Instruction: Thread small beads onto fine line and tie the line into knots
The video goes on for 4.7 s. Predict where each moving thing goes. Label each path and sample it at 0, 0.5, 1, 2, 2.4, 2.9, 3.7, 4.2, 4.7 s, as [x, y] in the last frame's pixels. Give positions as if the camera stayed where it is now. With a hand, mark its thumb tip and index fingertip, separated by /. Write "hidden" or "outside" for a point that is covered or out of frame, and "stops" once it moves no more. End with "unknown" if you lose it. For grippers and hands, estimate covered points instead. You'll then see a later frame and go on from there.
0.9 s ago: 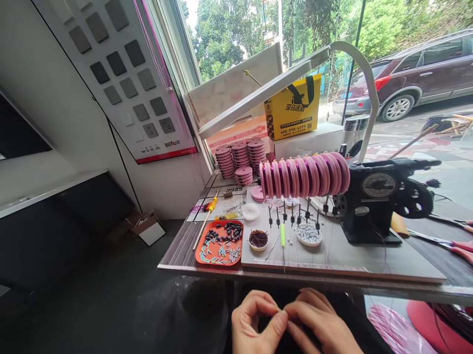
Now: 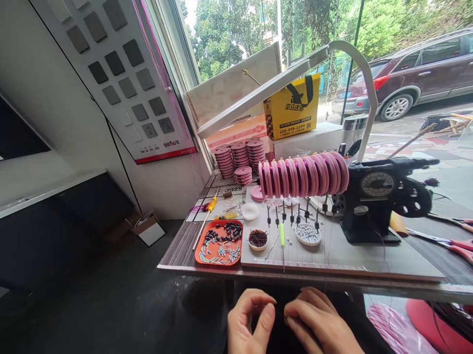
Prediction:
fine fishing line: [279, 306] [284, 312] [286, 312] [278, 317] [282, 321] [284, 318] stops
left hand: [276, 306]/[275, 310] [287, 316]/[283, 323] [287, 315]/[283, 326] [258, 314]/[268, 320] [266, 319]/[274, 326] [277, 321]/[280, 318] [271, 306]/[278, 322] [279, 315]/[280, 325] [277, 314]/[278, 325]

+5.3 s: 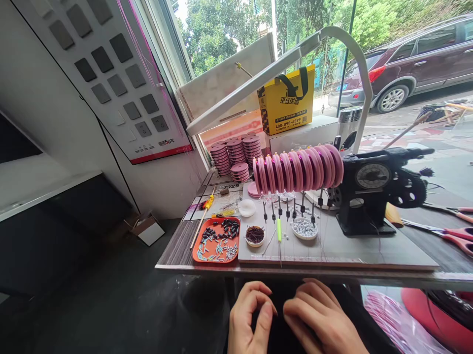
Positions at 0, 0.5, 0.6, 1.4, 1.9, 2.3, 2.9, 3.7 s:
fine fishing line: [279, 313] [280, 313] [280, 314] [277, 308] [285, 303] [280, 304] [283, 305] [283, 308]
left hand: [267, 302]/[274, 318] [271, 303]/[277, 323] [271, 303]/[279, 323] [268, 299]/[275, 311] [284, 308]/[282, 307] [274, 300]/[272, 304] stops
right hand: [291, 310]/[289, 324] [292, 311]/[289, 324] [292, 310]/[289, 324] [292, 308]/[288, 320] [293, 309]/[287, 314] [299, 307]/[293, 316] [301, 308]/[299, 327] [297, 309]/[295, 323]

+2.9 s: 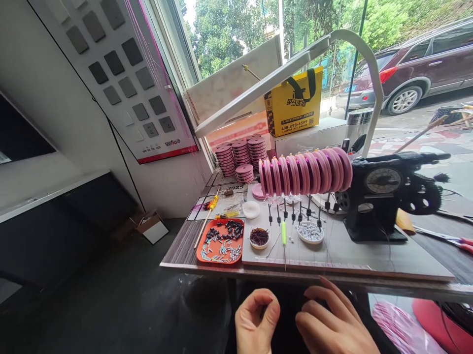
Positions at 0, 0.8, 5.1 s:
fine fishing line: [287, 308] [287, 311] [269, 308]
left hand: [279, 303]/[274, 305] [280, 301]/[277, 305] [259, 300]/[264, 307]

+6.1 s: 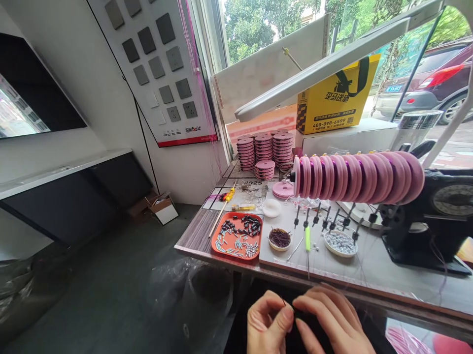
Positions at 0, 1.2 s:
left hand: [289, 309]/[288, 319] [278, 305]/[282, 319]
right hand: [300, 317]/[299, 309] [305, 315]/[299, 320]

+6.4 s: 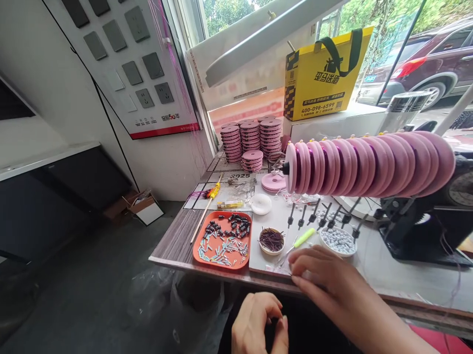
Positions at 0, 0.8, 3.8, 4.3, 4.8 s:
fine fishing line: [285, 307] [282, 274] [368, 287] [363, 276] [373, 275]
right hand: [299, 274]/[301, 291] [292, 265]/[296, 279] [384, 281]/[373, 293] [375, 283]/[380, 309] [370, 293]/[377, 305]

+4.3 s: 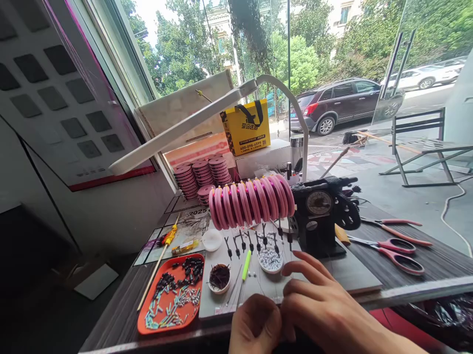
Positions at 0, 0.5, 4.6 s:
fine fishing line: [279, 303] [279, 301] [319, 323]
right hand: [286, 306]/[291, 331] [282, 318]/[286, 329] [348, 300]/[338, 288]

